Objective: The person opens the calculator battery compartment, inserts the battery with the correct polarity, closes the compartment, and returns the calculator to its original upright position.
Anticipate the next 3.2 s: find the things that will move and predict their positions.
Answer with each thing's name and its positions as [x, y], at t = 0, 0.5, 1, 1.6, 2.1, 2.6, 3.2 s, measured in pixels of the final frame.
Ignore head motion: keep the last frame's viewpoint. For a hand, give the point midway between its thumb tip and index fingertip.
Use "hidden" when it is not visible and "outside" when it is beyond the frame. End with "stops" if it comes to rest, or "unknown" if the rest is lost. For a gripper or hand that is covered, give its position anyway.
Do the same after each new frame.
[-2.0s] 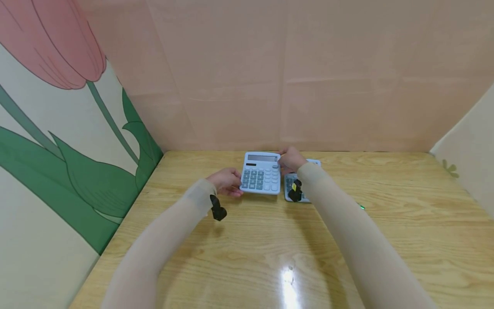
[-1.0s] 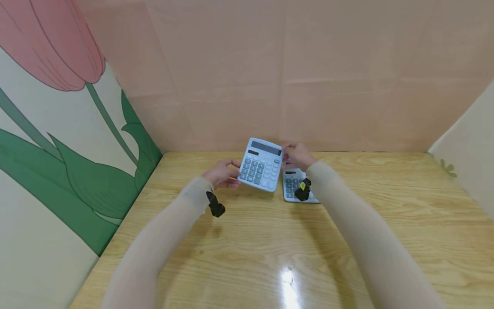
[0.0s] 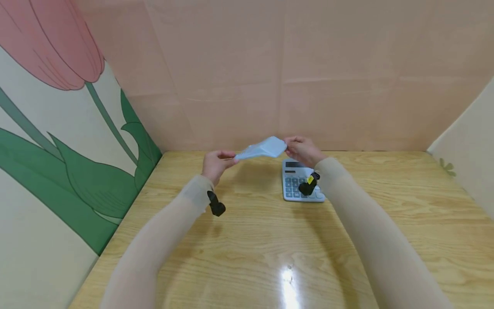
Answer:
light blue calculator: [261, 149] [262, 154] [262, 156] [265, 158] [267, 159] [272, 171] [281, 202]
light blue battery cover: hidden [273, 153] [275, 155] [275, 156] [277, 157] [283, 170] [292, 200]
left hand: [246, 158] [247, 160] [245, 155] [249, 160] [251, 163] [256, 175] [264, 208]
right hand: [294, 142] [295, 147] [295, 149] [297, 149] [298, 149] [304, 160] [313, 188]

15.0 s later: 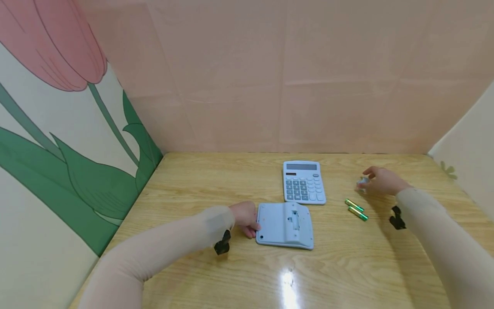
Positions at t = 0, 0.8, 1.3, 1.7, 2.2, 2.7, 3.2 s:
green and gold battery: [354, 205] [354, 205] [354, 205] [355, 206] [357, 207] [356, 201] [339, 187]
right hand: [370, 179] [355, 193] [358, 203] [356, 204] [355, 204] [357, 197] [345, 181]

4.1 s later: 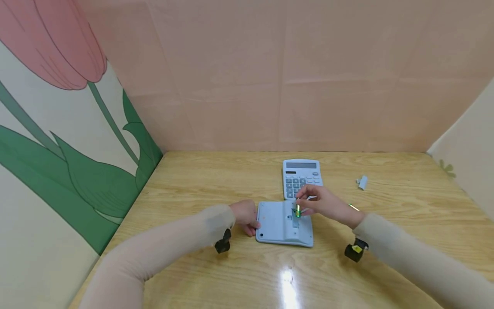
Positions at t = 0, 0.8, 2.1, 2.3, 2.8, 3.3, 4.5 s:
green and gold battery: [298, 209] [296, 212] [295, 217] stops
right hand: [306, 201] [305, 204] [303, 208] [303, 209] [304, 208] [305, 211] [303, 214]

